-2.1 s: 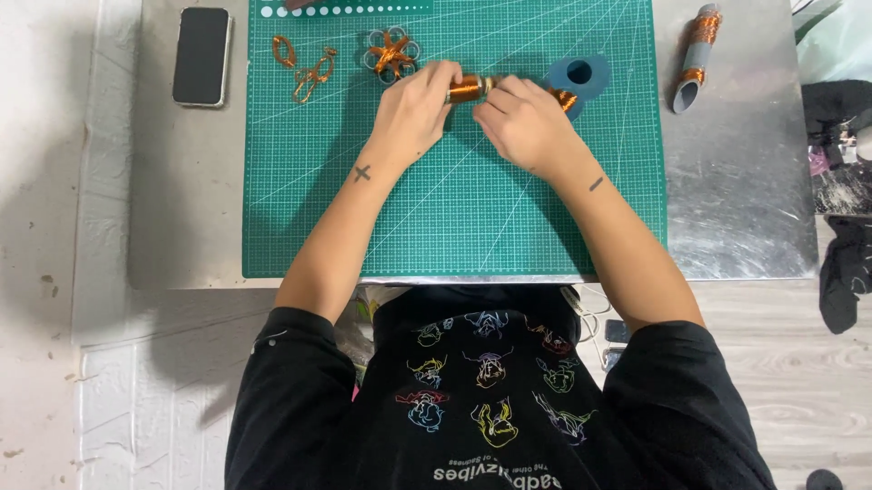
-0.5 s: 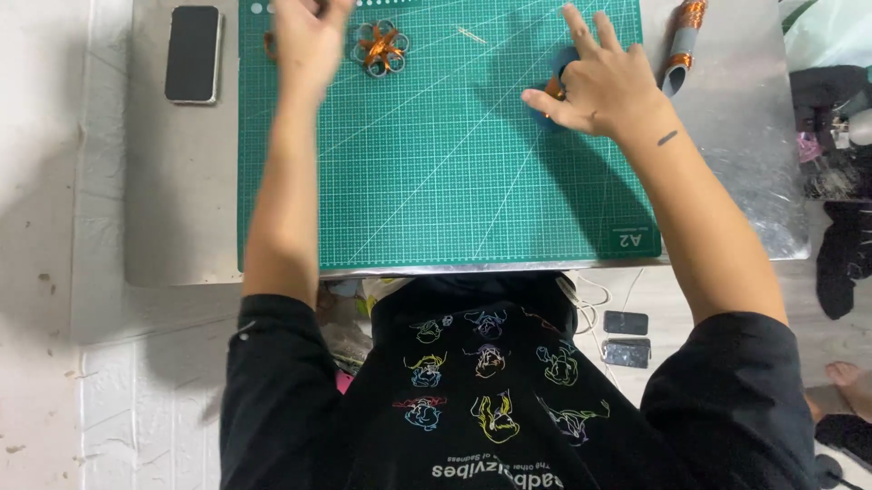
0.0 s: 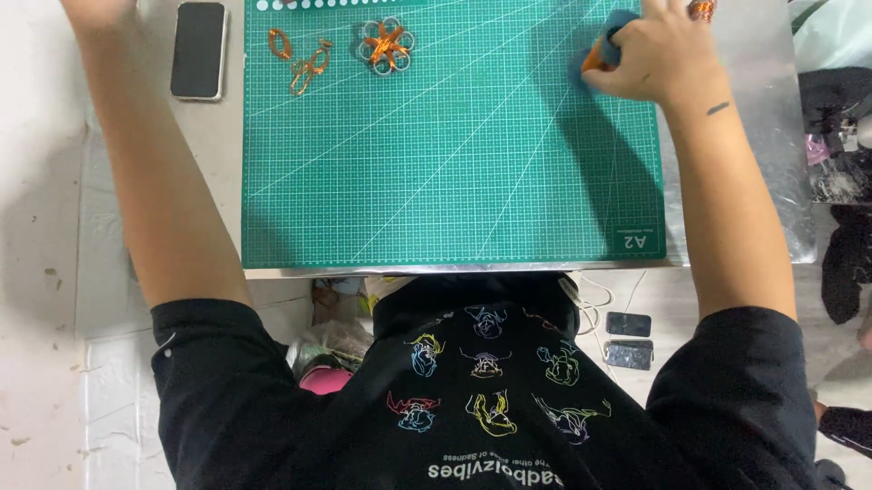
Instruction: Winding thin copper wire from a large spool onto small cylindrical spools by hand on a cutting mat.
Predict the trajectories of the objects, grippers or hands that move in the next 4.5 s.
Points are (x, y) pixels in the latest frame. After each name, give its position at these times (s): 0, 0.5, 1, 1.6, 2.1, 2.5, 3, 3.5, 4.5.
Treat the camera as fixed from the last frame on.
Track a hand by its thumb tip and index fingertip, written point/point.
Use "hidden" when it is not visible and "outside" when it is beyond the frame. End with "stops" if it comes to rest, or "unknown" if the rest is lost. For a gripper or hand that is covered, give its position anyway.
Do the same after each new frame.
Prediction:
small copper-wound cylindrical spool: hidden (395, 18) (460, 67) (499, 112) (457, 83) (490, 105) (466, 99) (466, 72) (459, 65)

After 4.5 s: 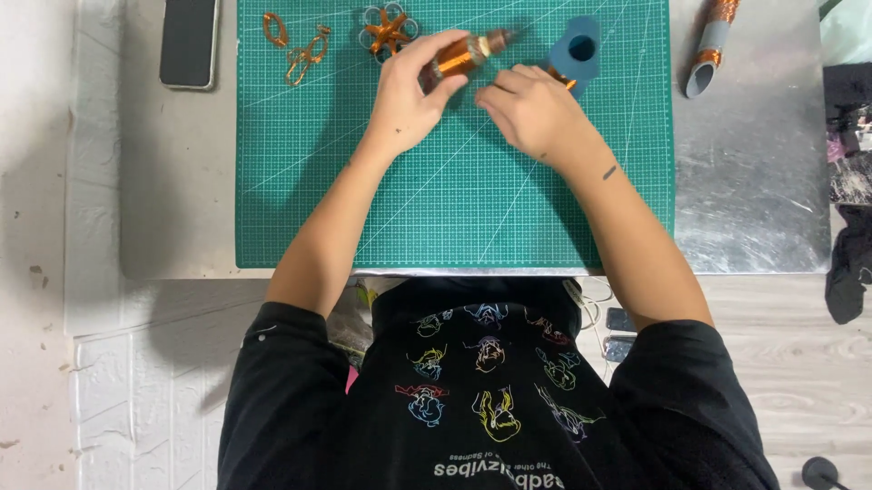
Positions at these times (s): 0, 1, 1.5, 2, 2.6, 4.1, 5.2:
small copper-wound cylindrical spool: (459, 56) (471, 82) (466, 62) (375, 12) hidden (486, 90) (467, 62)
large blue spool of copper wire: (574, 60) (574, 60) (543, 74) (546, 78) (615, 45) (604, 51) (604, 51)
left hand: (463, 80)/(467, 37) (477, 102)/(488, 64) (479, 85)/(479, 47) (395, 16)/outside outside (477, 101)/(476, 84) (461, 77)/(455, 58)
right hand: (483, 103)/(481, 103) (510, 82)/(510, 78) (532, 54)/(552, 56) (517, 89)/(574, 99) (621, 52)/(644, 52) (505, 97)/(501, 104) (478, 112)/(478, 119)

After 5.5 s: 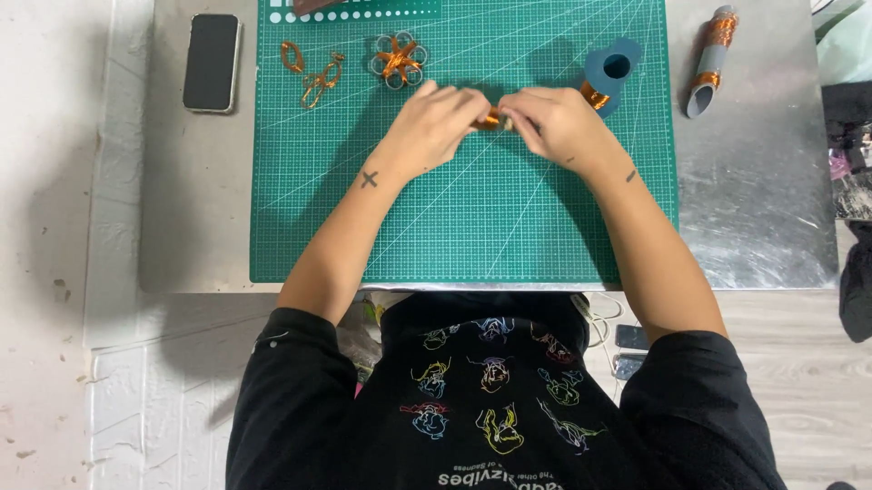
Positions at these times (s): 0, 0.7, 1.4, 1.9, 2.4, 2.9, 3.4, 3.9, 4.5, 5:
small copper-wound cylindrical spool: (489, 118) (475, 85) (489, 130) (478, 104) (475, 84) (419, 45) (280, 6) (338, 18) (462, 69) (488, 113)
large blue spool of copper wire: (605, 80) (605, 80) (605, 80) (605, 80) (557, 101) (559, 108) (581, 113) (633, 69) (627, 78) (627, 78)
left hand: (476, 126)/(477, 120) (468, 99)/(465, 87) (481, 141)/(500, 117) (485, 122)/(496, 85) (485, 104)/(484, 68) (435, 59)/(425, 22) (302, 11)/outside (356, 30)/outside (470, 88)/(468, 51) (482, 128)/(494, 95)
right hand: (506, 113)/(501, 111) (487, 126)/(484, 128) (508, 115)/(505, 104) (514, 110)/(509, 111) (564, 81)/(572, 94) (513, 117)/(570, 143) (557, 129)/(602, 142) (591, 69)/(657, 51) (497, 105)/(481, 101) (526, 102)/(516, 109)

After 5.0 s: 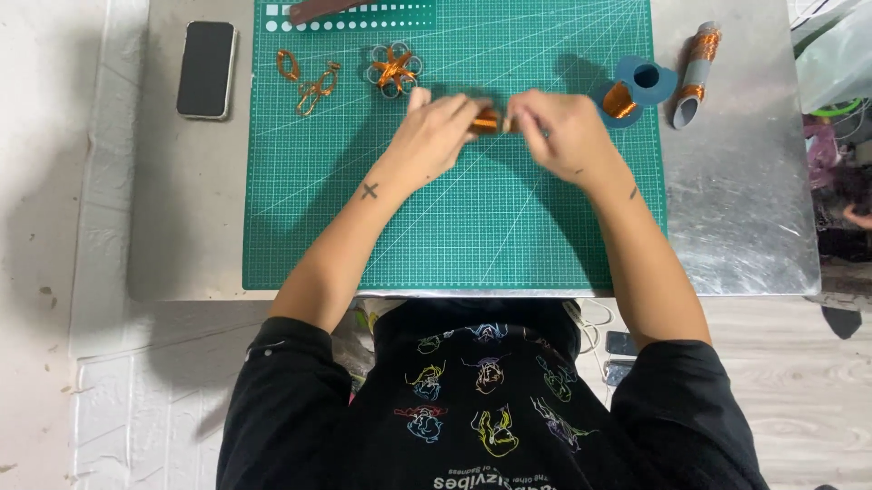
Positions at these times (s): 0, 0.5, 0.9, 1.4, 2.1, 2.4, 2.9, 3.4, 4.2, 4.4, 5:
small copper-wound cylindrical spool: (484, 121) (484, 109) (464, 99) (504, 143) (500, 141) (492, 111) (481, 126) (500, 143) (422, 53) (360, 28) (200, 26)
large blue spool of copper wire: (631, 91) (631, 91) (631, 91) (631, 91) (631, 91) (631, 91) (631, 91) (587, 107) (551, 121) (558, 120) (603, 105)
left hand: (478, 136)/(490, 104) (483, 125)/(490, 93) (458, 116)/(467, 87) (492, 156)/(495, 136) (484, 130)/(495, 132) (487, 123)/(492, 91) (471, 136)/(484, 107) (494, 156)/(508, 121) (429, 65)/(433, 43) (369, 37)/(374, 17) (214, 25)/(217, 5)
right hand: (522, 111)/(512, 118) (484, 142)/(491, 145) (494, 135)/(489, 147) (527, 108)/(520, 114) (528, 102)/(518, 103) (510, 115)/(509, 117) (496, 122)/(494, 121) (517, 117)/(515, 112) (520, 115)/(563, 142) (527, 121)/(570, 143) (581, 120)/(624, 126)

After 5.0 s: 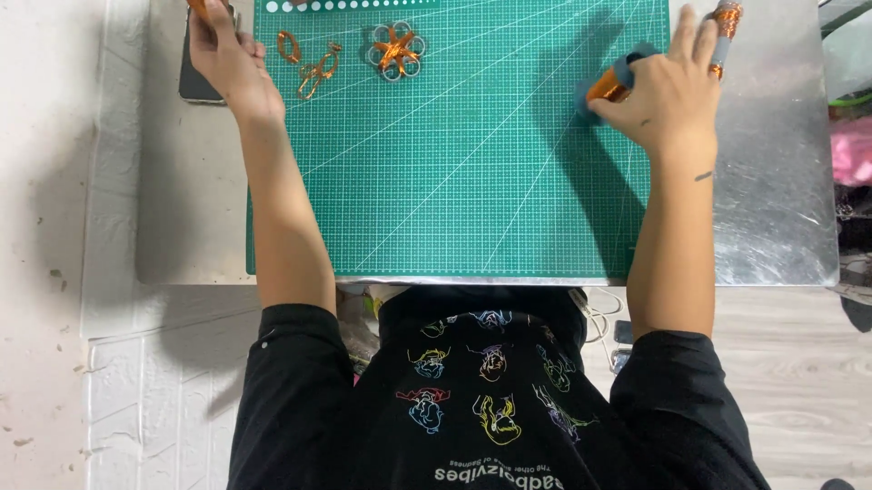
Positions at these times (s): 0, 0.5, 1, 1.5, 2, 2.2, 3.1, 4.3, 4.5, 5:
small copper-wound cylindrical spool: (199, 7) (377, 20) (473, 68) (471, 81) (502, 121) (485, 98) (472, 83) (480, 117) (485, 131) (469, 84)
large blue spool of copper wire: (613, 84) (614, 64) (600, 62) stops
left hand: (213, 5)/outside (391, 27)/(394, 1) (479, 86)/(482, 57) (466, 101)/(471, 68) (494, 127)/(504, 107) (482, 109)/(488, 85) (470, 101)/(475, 66) (474, 133)/(485, 102) (474, 148)/(491, 123) (477, 104)/(488, 63)
right hand: (591, 102)/(636, 107) (619, 69)/(637, 26) (498, 106)/(487, 70) (499, 112)/(502, 111) (520, 84)/(512, 96) (502, 113)/(494, 121) (494, 125)/(494, 133) (505, 115)/(499, 113) (529, 105)/(517, 105) (526, 101)/(500, 92)

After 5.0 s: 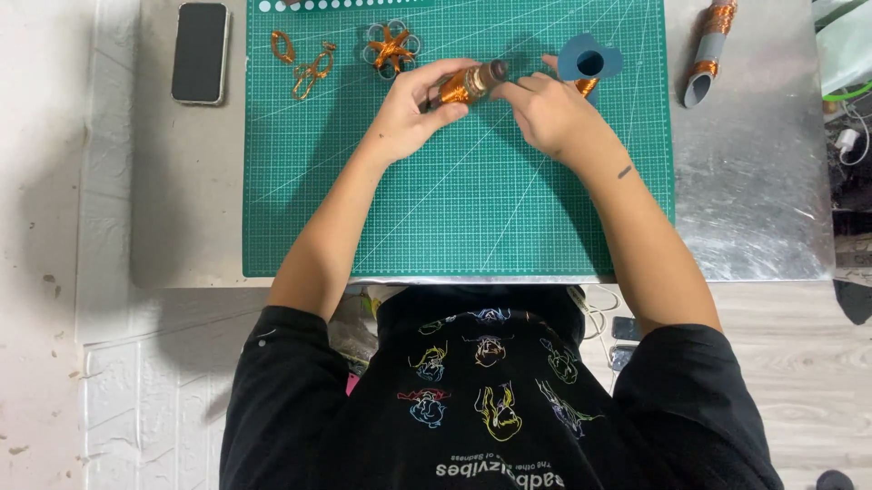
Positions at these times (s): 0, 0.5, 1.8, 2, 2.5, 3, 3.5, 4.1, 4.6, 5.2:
small copper-wound cylindrical spool: (462, 87) (462, 89) (454, 79) (442, 67) (467, 131) (467, 129) (491, 158) (433, 82) (457, 111) (447, 90)
left hand: (470, 107)/(480, 66) (470, 105)/(477, 67) (458, 97)/(470, 67) (448, 85)/(456, 49) (463, 148)/(486, 124) (472, 146)/(480, 136) (488, 177)/(488, 173) (458, 105)/(457, 59) (458, 133)/(466, 97) (462, 116)/(443, 78)
right hand: (519, 102)/(493, 94) (524, 73)/(506, 72) (539, 82)/(527, 90) (490, 106)/(517, 126) (522, 75)/(514, 73) (504, 104)/(503, 109) (509, 94)/(504, 91) (509, 83)/(494, 74) (488, 110)/(482, 108) (482, 119)/(487, 129)

